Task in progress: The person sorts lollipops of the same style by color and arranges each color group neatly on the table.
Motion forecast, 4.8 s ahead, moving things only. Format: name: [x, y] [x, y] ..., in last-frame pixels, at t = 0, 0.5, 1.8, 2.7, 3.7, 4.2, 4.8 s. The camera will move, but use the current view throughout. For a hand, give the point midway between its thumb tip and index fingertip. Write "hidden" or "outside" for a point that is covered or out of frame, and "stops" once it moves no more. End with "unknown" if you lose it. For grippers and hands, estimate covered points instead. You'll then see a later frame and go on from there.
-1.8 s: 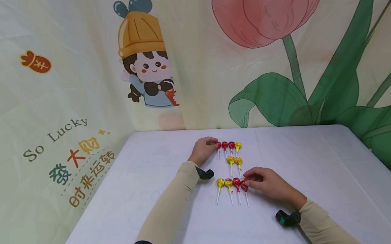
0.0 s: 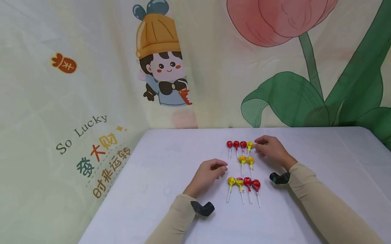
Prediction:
yellow lollipop: [250, 147] [250, 147] [250, 146] [260, 146] [259, 157] [259, 161] [258, 162]
left hand: [216, 166] [216, 175] [218, 179] stops
right hand: [243, 144] [240, 143] [239, 143] [249, 143] [248, 153] [247, 157] [246, 158]

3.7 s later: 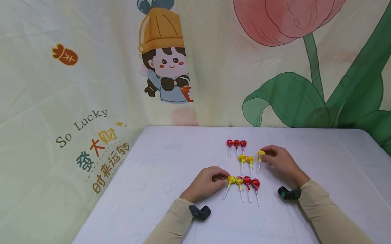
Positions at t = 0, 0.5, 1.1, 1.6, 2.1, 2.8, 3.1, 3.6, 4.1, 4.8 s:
right hand: [249, 153] [247, 157] [246, 158] [246, 157] [246, 157] [249, 158] [252, 160] [253, 164] [249, 170] [243, 175]

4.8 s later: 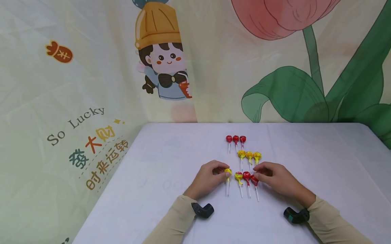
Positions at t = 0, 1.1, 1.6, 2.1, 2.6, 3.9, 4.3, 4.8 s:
yellow lollipop: [228, 175] [229, 161] [231, 159] [233, 158] [234, 156] stops
left hand: [219, 170] [220, 155] [221, 153] [223, 153] stops

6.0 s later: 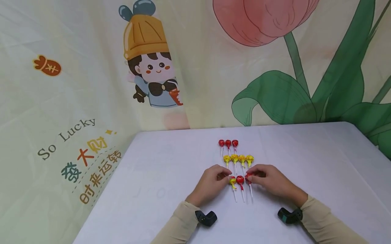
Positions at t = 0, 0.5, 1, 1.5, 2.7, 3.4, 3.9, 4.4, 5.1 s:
red lollipop: [249, 182] [251, 177] [255, 170] [256, 166] [252, 145] [248, 141] [245, 141] stops
right hand: [235, 175] [238, 171] [241, 164] [243, 160] [241, 139] [237, 136] [234, 136] [232, 138] [232, 139]

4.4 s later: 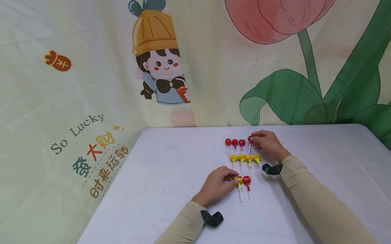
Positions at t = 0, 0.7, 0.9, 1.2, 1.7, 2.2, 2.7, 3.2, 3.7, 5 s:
right hand: [239, 136] [239, 138] [239, 139] [240, 139] [237, 139] [237, 140] [237, 140] [241, 141] [243, 146] [245, 153]

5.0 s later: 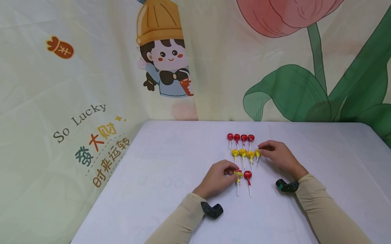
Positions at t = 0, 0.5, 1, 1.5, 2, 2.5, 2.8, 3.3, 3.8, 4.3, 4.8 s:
yellow lollipop with red patch: [238, 176] [238, 173] [236, 171] [232, 166] [228, 159] [226, 155] [227, 154] stops
left hand: [227, 172] [226, 169] [225, 166] [220, 161] [217, 154] [215, 150] [216, 149] [217, 148] stops
right hand: [247, 149] [245, 151] [246, 151] [245, 151] [246, 148] [249, 145] [255, 145] [261, 149] [262, 155] [255, 163] [248, 169]

